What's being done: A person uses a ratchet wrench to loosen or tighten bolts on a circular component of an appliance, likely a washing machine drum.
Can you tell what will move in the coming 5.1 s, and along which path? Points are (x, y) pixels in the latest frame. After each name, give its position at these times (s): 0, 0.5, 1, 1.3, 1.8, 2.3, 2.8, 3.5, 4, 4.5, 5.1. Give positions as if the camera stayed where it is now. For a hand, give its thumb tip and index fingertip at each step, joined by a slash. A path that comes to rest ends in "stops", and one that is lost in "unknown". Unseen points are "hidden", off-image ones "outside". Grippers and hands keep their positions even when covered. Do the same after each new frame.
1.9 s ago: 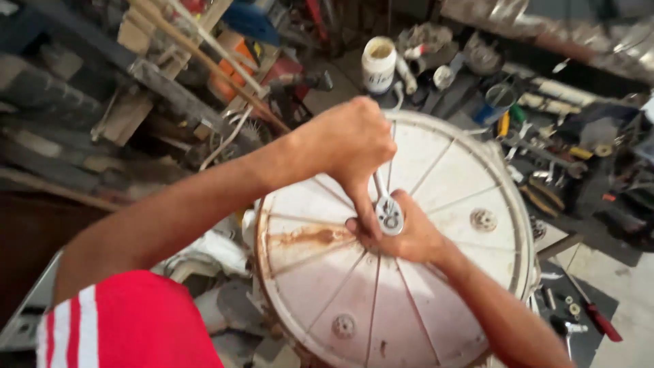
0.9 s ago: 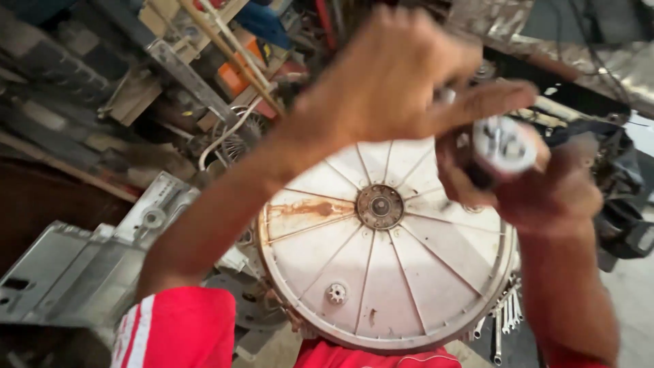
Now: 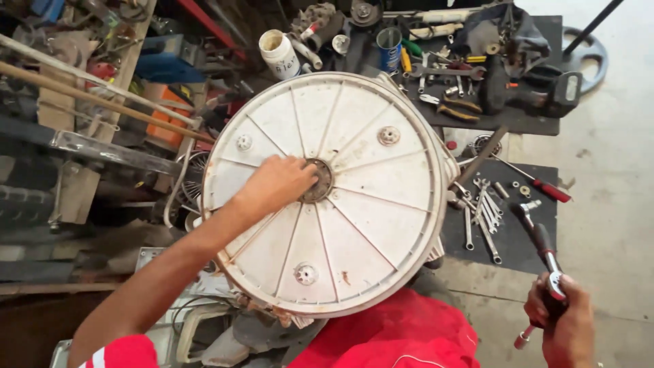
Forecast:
ratchet wrench with red-black handle and socket extension: (553, 281) (574, 256) (588, 224) (583, 197) (573, 182) (553, 187) (480, 187) (468, 212) (463, 197) (462, 195) (488, 219)
left hand: (303, 179)/(308, 175) (305, 174)/(285, 171) (316, 185)/(311, 174) (314, 182)/(308, 172) (316, 165)/(304, 166) (281, 236)/(266, 229) (218, 252)/(206, 251) (201, 234)/(197, 231) (325, 189)/(290, 154) (325, 194)/(299, 159) (328, 195)/(302, 159)
right hand: (560, 280)/(542, 292) (582, 258)/(565, 266) (595, 221)/(583, 237) (589, 194)/(587, 210) (581, 174)/(558, 177) (544, 189)/(544, 204) (460, 186)/(462, 203) (433, 209)/(441, 219) (431, 203)/(438, 210) (431, 200)/(436, 211) (488, 211)/(473, 230)

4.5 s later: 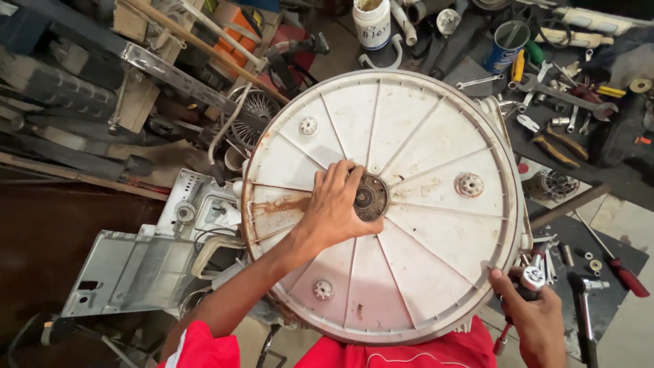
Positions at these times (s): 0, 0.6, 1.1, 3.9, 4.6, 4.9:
ratchet wrench with red-black handle and socket extension: (532, 276) (549, 304) (564, 310) hidden (356, 243) (356, 243)
left hand: (379, 222)/(363, 174) (381, 224)/(367, 176) (377, 223)/(366, 175) (328, 75)/(329, 71) (346, 97)/(343, 73) (362, 116)/(354, 92)
right hand: (494, 270)/(493, 280) (552, 298)/(524, 308) (534, 313)/(543, 320) (352, 232)/(365, 232) (347, 136)/(342, 98) (363, 115)/(367, 86)

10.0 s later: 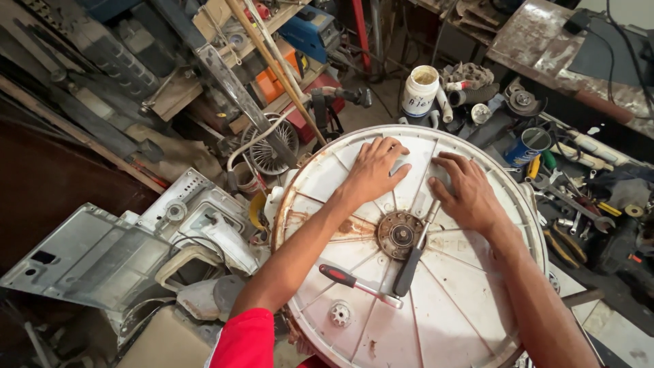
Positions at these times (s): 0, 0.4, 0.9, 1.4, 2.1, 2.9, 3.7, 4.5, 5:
left hand: (408, 167)/(406, 154) (407, 167)/(406, 154) (408, 166)/(407, 153) (408, 166)/(407, 153) (407, 167)/(406, 153) (408, 166)/(407, 153) (407, 167)/(406, 153) (385, 318)/(384, 289) (382, 299)/(381, 295)
right hand: (429, 181)/(431, 159) (430, 180)/(432, 159) (430, 180)/(432, 159) (429, 180)/(432, 160) (430, 180)/(432, 160) (430, 180)/(432, 160) (432, 182)/(433, 160) (625, 331)/(614, 321) (596, 360)/(553, 329)

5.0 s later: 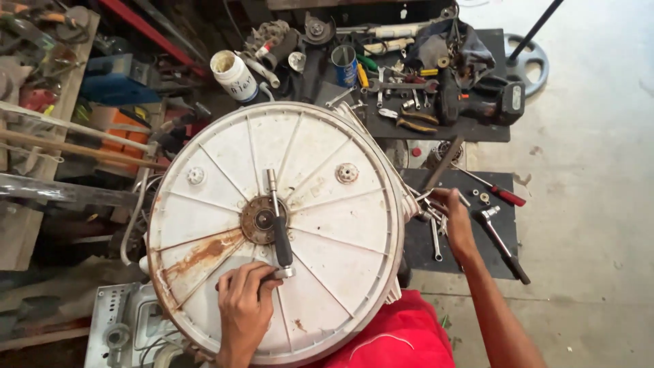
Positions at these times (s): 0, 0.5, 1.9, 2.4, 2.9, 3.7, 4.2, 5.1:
ratchet wrench with red-black handle and socket extension: (283, 264) (272, 265) (221, 288) (233, 276) (253, 268) (274, 148) (259, 176) (244, 175)
left hand: (276, 277)/(273, 274) (255, 271)/(254, 270) (187, 295)/(201, 287) (201, 285)/(210, 276) (229, 274)/(230, 272) (258, 172)/(264, 165) (231, 211)/(254, 185) (202, 179)/(224, 203)
right hand: (455, 192)/(428, 190) (444, 187)/(417, 190) (359, 112)/(368, 114) (360, 114)/(371, 117) (360, 114)/(362, 109) (278, 208)/(269, 171) (252, 206)/(258, 219) (231, 207)/(255, 217)

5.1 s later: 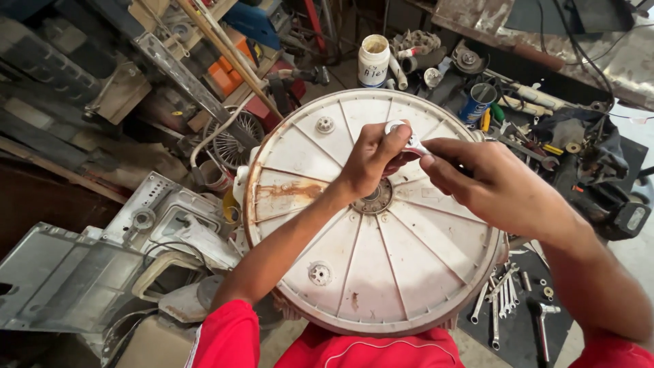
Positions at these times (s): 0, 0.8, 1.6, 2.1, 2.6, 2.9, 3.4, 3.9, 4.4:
ratchet wrench with red-black handle and socket extension: (411, 144) (406, 144) (402, 137) (399, 158) (404, 132) (395, 155) (412, 133) (425, 139) (415, 121)
left hand: (405, 127)/(394, 157) (401, 127)/(390, 158) (399, 124)/(393, 161) (387, 130)/(390, 160) (392, 122)/(384, 155) (395, 144)/(390, 169) (394, 112)/(404, 139) (401, 116)/(379, 153) (390, 109)/(383, 147)
right hand: (419, 163)/(421, 182) (410, 167)/(413, 154) (418, 150)/(405, 127) (396, 184)/(391, 161) (414, 146)/(396, 135) (410, 189)/(400, 148) (456, 118)/(452, 116) (582, 94)/(546, 108) (533, 18)/(506, 36)

